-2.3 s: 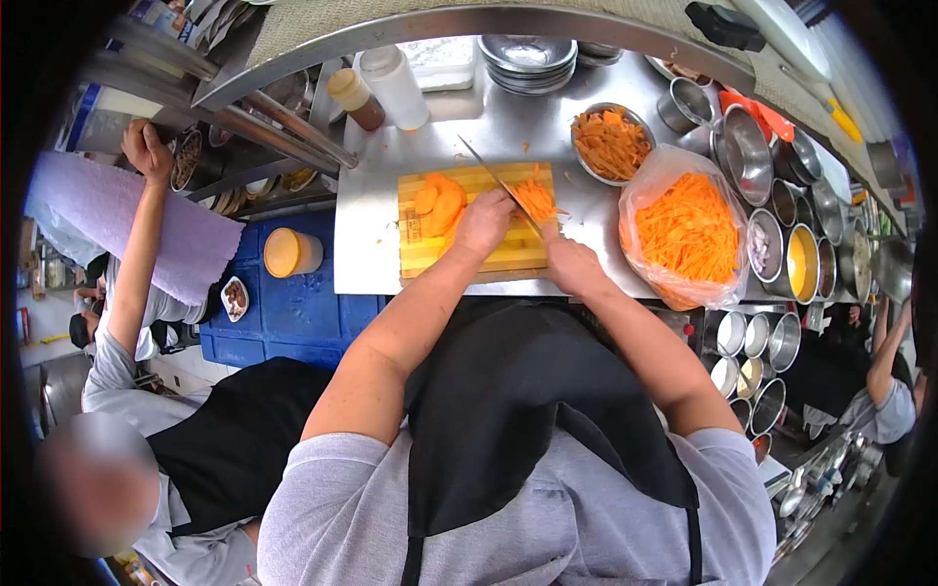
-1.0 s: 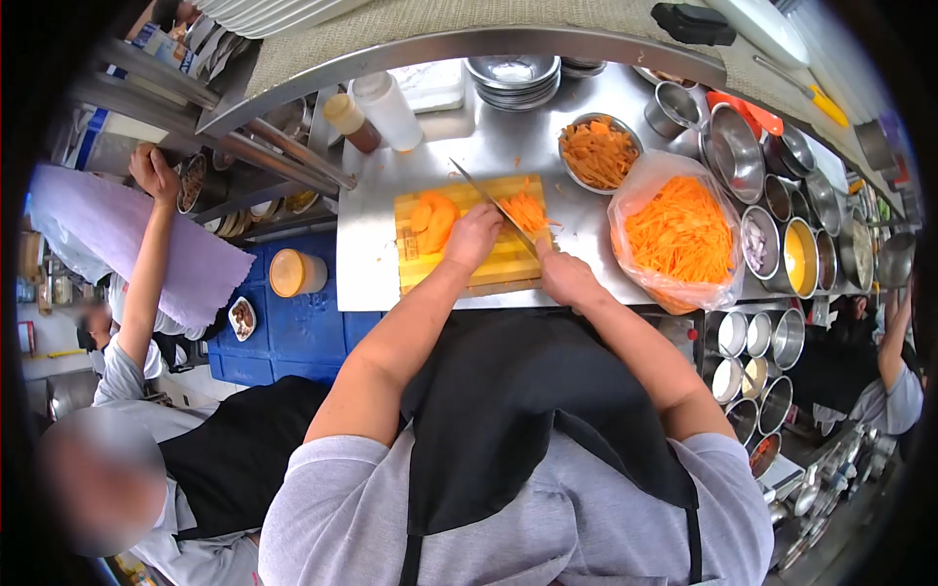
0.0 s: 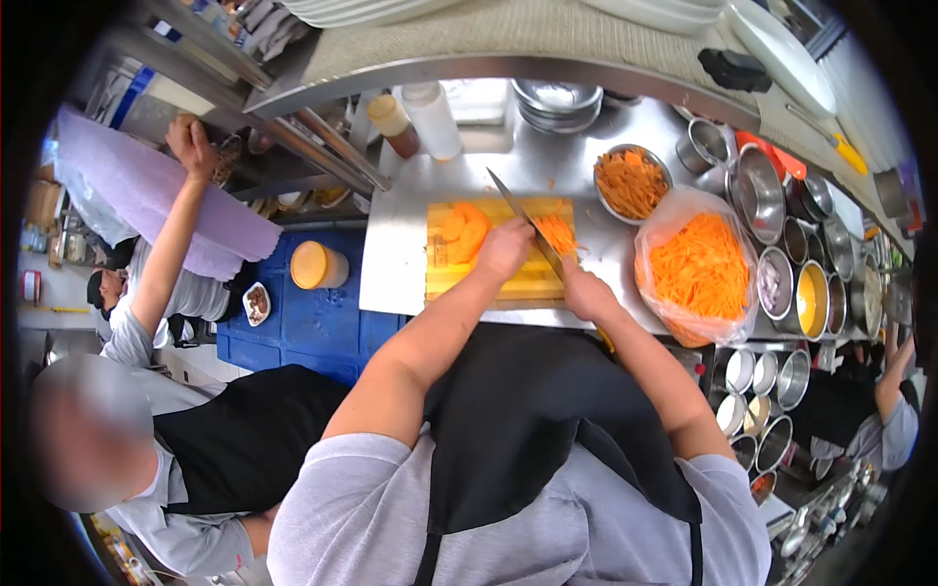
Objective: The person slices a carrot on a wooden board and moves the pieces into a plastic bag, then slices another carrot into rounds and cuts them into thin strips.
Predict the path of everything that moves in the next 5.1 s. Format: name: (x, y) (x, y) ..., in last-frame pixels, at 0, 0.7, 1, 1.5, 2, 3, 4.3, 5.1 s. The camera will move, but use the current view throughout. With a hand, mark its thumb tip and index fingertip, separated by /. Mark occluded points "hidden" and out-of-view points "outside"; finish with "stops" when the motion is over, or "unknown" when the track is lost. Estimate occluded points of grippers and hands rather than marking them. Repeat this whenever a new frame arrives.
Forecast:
pile of carrot rounds: (463, 231) (480, 245) (481, 247) (480, 246) (478, 250) (465, 231) stops
left hand: (526, 238)/(528, 234) (474, 236)/(454, 224) (477, 239)/(460, 225) (478, 247)/(467, 233) (459, 253)/(447, 232) (456, 275)/(449, 258) (448, 257)/(435, 235) (525, 232)/(517, 215)

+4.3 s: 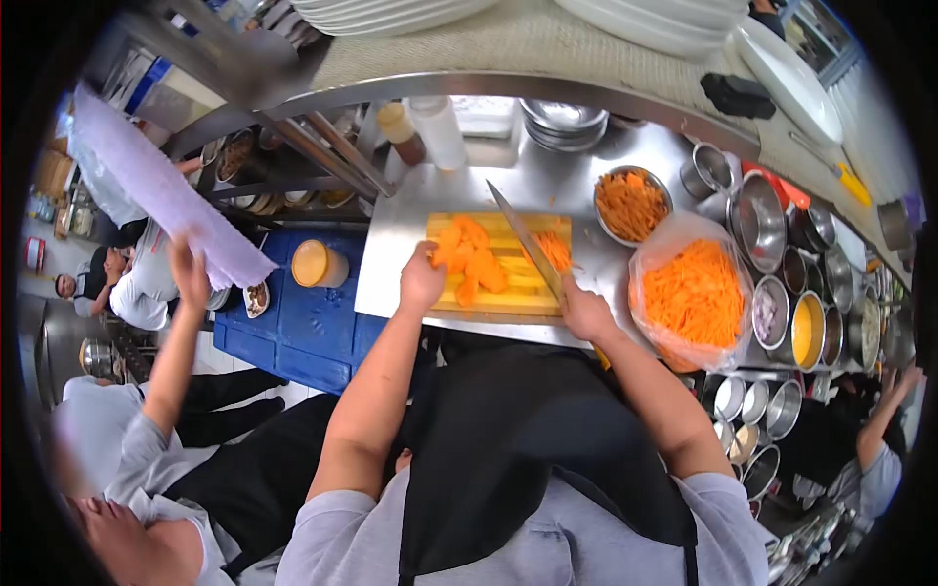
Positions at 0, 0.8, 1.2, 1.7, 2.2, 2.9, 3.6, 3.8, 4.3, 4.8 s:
left hand: (443, 267)/(433, 245) (521, 248)/(514, 230) (516, 272)/(510, 232) (514, 273)/(514, 235) (519, 260)/(519, 243) (521, 263)/(525, 257) (517, 265)/(520, 262) stops

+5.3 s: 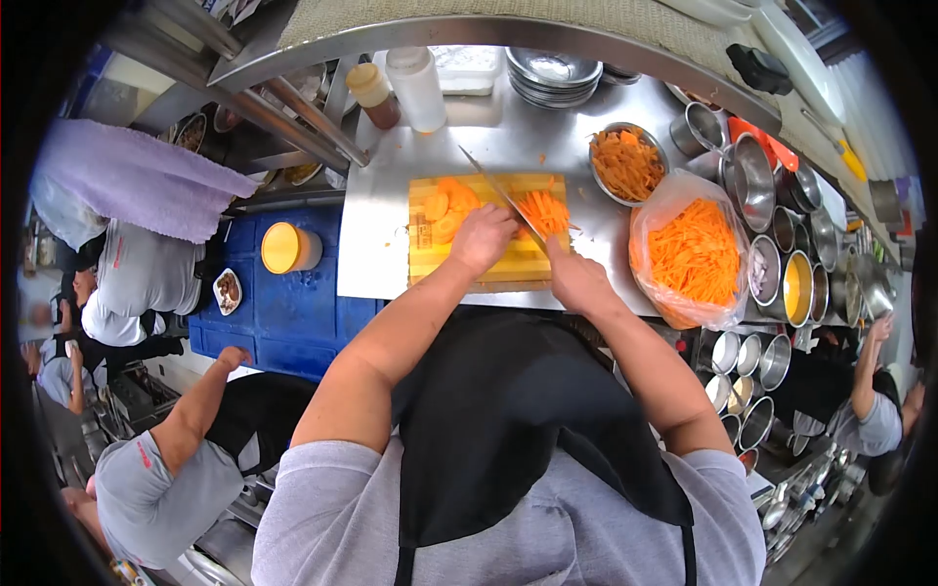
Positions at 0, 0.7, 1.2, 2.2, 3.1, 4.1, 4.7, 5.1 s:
yellow-handled chef's knife: (513, 204) (520, 219) (512, 212) (513, 213) (516, 222) (520, 232) (518, 232) (511, 227)
left hand: (510, 234)/(515, 232) (507, 233)/(510, 231) (507, 229)/(511, 228) (503, 226)/(507, 225) (500, 226)/(503, 223) (463, 231)/(485, 217) (455, 242)/(465, 222) (453, 236)/(460, 220)
right hand: (561, 272)/(557, 254) (570, 290)/(565, 272) (560, 282)/(555, 260) (555, 283)/(551, 260) (550, 285)/(555, 271) (557, 294)/(561, 279) (554, 294)/(559, 279) (548, 286)/(554, 272)

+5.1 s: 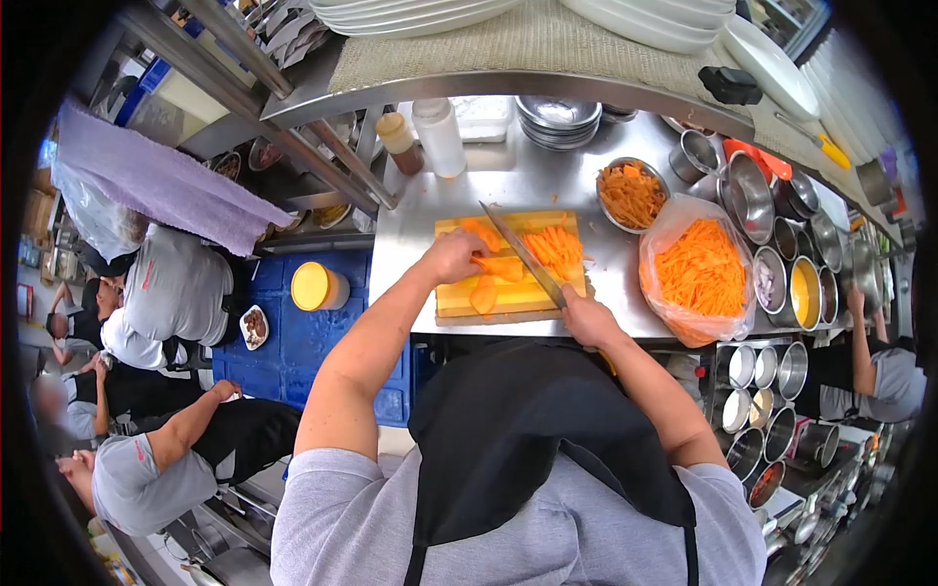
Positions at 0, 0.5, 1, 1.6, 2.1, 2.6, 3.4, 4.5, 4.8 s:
yellow-handled chef's knife: (529, 259) (539, 245) (538, 239) (532, 240) (525, 236) (524, 240) stops
small stack of carrot slices: (504, 268) (522, 263) (528, 253) (527, 256) stops
left hand: (477, 270)/(483, 255) (510, 262)/(514, 248) (524, 265)/(523, 233) (523, 263)/(525, 248) (521, 260)/(522, 255) stops

